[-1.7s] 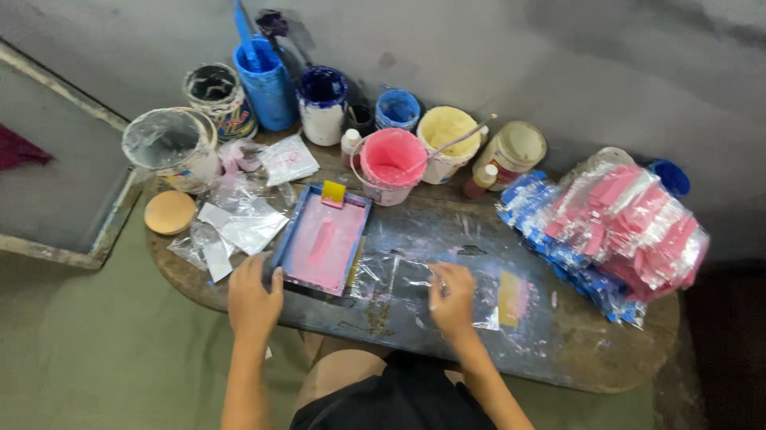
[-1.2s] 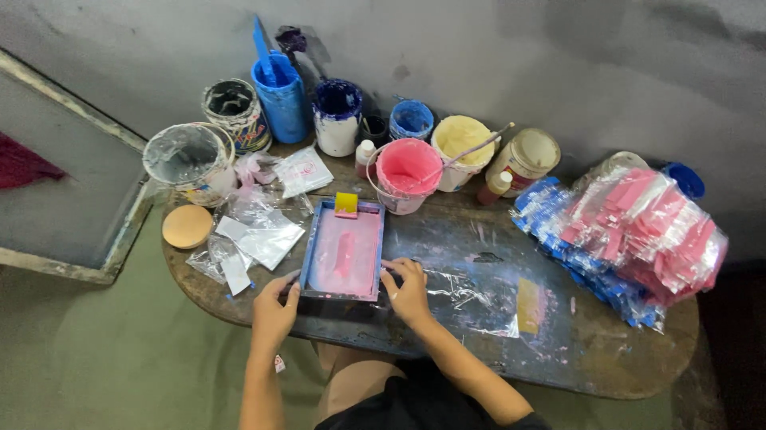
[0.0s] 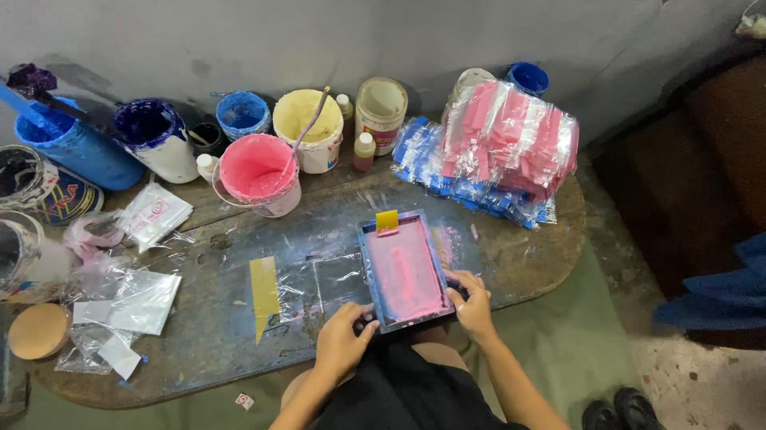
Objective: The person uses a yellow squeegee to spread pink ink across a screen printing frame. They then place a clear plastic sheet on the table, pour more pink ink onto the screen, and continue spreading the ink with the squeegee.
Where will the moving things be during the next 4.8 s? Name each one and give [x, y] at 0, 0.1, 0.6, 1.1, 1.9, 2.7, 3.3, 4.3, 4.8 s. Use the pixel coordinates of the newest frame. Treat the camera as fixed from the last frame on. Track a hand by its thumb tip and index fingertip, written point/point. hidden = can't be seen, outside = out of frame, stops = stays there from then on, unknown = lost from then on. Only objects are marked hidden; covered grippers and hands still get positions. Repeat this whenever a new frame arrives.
blue screen printing frame with pink mesh: [405, 271] [413, 269] [423, 265] [419, 267] stops
bucket of pink ink: [260, 174] [260, 174] [260, 174] [260, 174] [260, 174] [261, 175] [319, 205] [325, 216] [331, 217]
pink-coated stirring stick: [306, 127] [306, 127] [306, 127] [306, 127] [306, 127] [305, 183] [380, 220] [412, 218] [418, 228]
left hand: [375, 324]/[375, 309] [382, 322]/[381, 305] [393, 318]/[396, 302] [389, 317]/[390, 301] [279, 228]/[229, 214] [292, 202]/[229, 175] [318, 229]/[274, 197] [321, 227]/[287, 204] [322, 232]/[293, 206]
right hand: [447, 289]/[444, 275] [454, 290]/[451, 273] [465, 285]/[462, 268] [460, 283]/[457, 268] [382, 209]/[376, 196] [317, 174]/[311, 178] [396, 219]/[387, 228] [454, 213]/[449, 217] [456, 215]/[452, 225]

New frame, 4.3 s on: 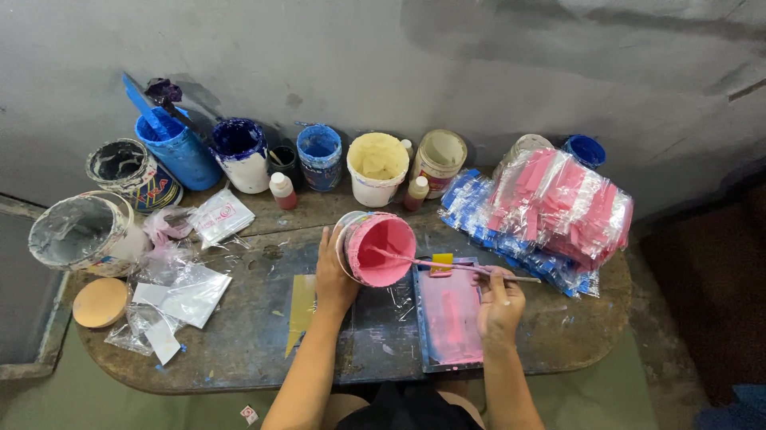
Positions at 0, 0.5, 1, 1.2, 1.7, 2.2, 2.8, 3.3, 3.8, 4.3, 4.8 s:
bucket of pink ink: [377, 248] [381, 251] [379, 251] [382, 252] [383, 252] [383, 253] [384, 251] [370, 231] [316, 210] [321, 202] [321, 202]
pink-coated stirring stick: [455, 266] [459, 277] [475, 272] [503, 280] [525, 309] [542, 315] [537, 299] [415, 242] [367, 196] stops
left hand: [368, 258]/[345, 231] [367, 262]/[349, 233] [369, 262]/[350, 234] [370, 263]/[350, 236] [372, 262]/[351, 234] [371, 262]/[350, 235] [369, 259]/[352, 235] [367, 260]/[333, 222] [337, 245]/[299, 229] [378, 292]/[342, 264] [426, 350]/[422, 282]
right hand: [497, 269]/[492, 272] [499, 271]/[493, 281] [534, 278]/[522, 284] [568, 293]/[554, 298] [581, 316]/[570, 322] [611, 324]/[590, 327] [608, 322]/[594, 324] [432, 239]/[424, 242] [443, 244]/[442, 234] [446, 262]/[441, 251] [454, 277]/[446, 275]

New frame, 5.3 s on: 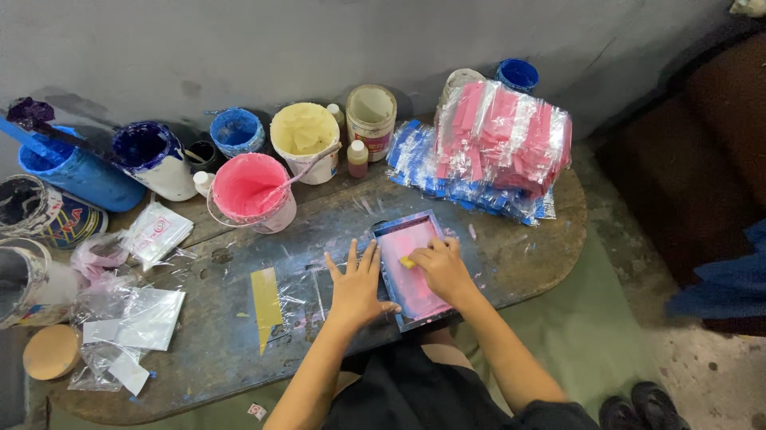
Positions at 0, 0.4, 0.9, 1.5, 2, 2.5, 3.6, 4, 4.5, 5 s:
yellow squeegee: [408, 262] [422, 295] [411, 231] [413, 269] [431, 294] [412, 234] [412, 232] [421, 243] [437, 282] [437, 289]
left hand: [398, 313]/[378, 249] [398, 313]/[380, 249] [396, 313]/[384, 284] [398, 309]/[383, 265] [398, 311]/[382, 269] [400, 314]/[382, 262] [401, 313]/[380, 270] stops
right hand: [418, 262]/[411, 261] [432, 297]/[423, 292] [418, 235]/[414, 232] [423, 271]/[414, 266] [445, 296]/[433, 291] [422, 236]/[413, 233] [423, 233]/[418, 231] [439, 243]/[426, 239] [456, 286]/[441, 281] [446, 292]/[440, 288]

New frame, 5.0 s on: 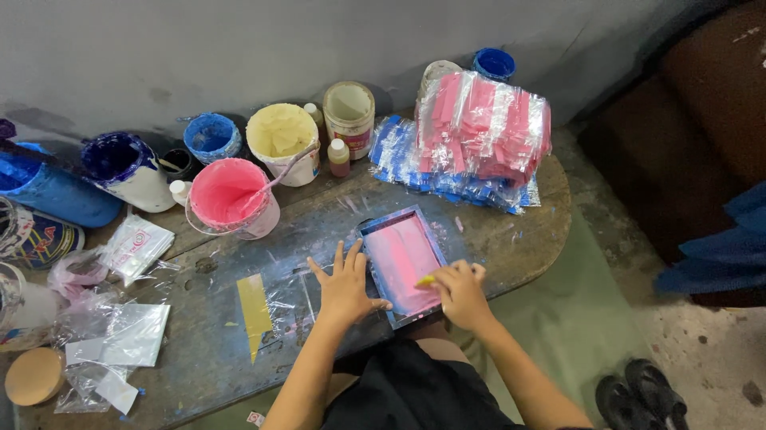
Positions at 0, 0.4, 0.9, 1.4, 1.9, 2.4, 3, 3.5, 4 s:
yellow squeegee: [425, 282] [390, 228] [395, 253] [410, 296] [402, 240] [389, 237] [398, 260] [411, 300] [392, 226]
left hand: [387, 306]/[366, 265] [388, 309]/[368, 264] [390, 309]/[370, 263] [391, 308]/[368, 261] [396, 325]/[389, 291] [399, 326]/[382, 261] [385, 303]/[363, 232] stops
right hand: [434, 284]/[428, 281] [399, 229]/[394, 228] [405, 253]/[398, 251] [423, 299]/[411, 293] [411, 243]/[406, 239] [398, 238]/[392, 235] [409, 262]/[400, 258] [423, 299]/[411, 295] [402, 226]/[396, 224]

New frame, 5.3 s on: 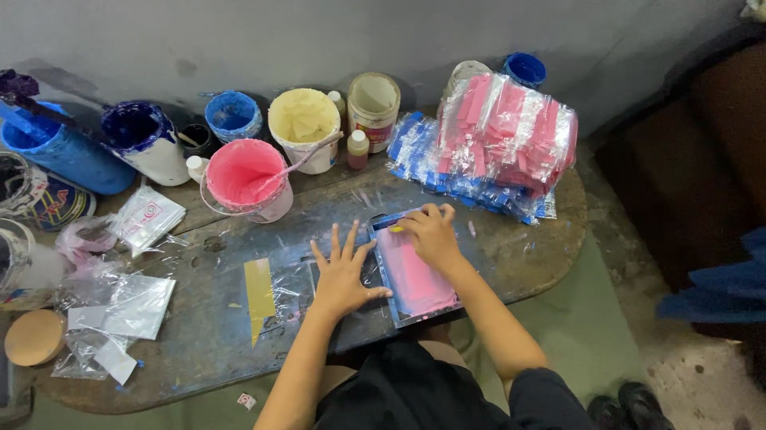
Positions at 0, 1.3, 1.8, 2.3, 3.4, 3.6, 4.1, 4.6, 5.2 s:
yellow squeegee: [396, 228] [414, 216] [407, 244] [424, 244] [417, 252] [407, 228] [395, 213] stops
left hand: [392, 296]/[373, 244] [392, 294]/[375, 253] [366, 267]/[376, 253] [365, 269]/[377, 254] [387, 282]/[377, 252] [386, 283]/[376, 252] [380, 274]/[373, 245] [354, 280]/[347, 258] [321, 287]/[311, 261]
right hand: [406, 228]/[401, 226] [423, 232]/[417, 231] [425, 271]/[414, 268] [444, 274]/[439, 273] [433, 268]/[433, 265] [424, 225]/[422, 221] [432, 237]/[429, 224] [417, 327]/[425, 305] [402, 330]/[410, 317]

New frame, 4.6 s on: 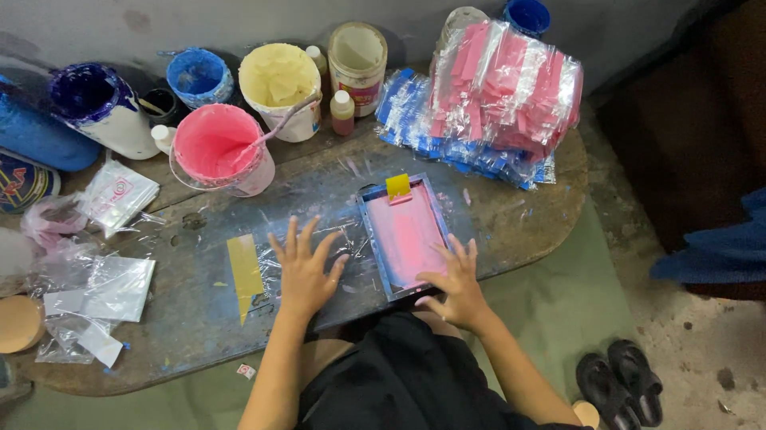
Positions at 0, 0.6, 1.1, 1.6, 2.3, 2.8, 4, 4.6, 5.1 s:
blue screen printing frame with pink mesh: [409, 236] [415, 240] [417, 238] [418, 239] [422, 239] [424, 239] [460, 217] [456, 218] [406, 235]
left hand: [346, 256]/[338, 234] [312, 265]/[300, 238] [303, 267]/[292, 238] [302, 266]/[290, 239] [300, 266]/[290, 239] [300, 266]/[289, 239] [290, 267]/[283, 249] [399, 275]/[397, 249] [347, 267]/[342, 244]
right hand: [412, 303]/[420, 280] [396, 306]/[404, 293] [401, 303]/[411, 294] [406, 306]/[416, 296] [412, 306]/[420, 295] [420, 307]/[428, 293] [449, 287]/[460, 271] [439, 290]/[449, 273] [391, 304]/[398, 289]

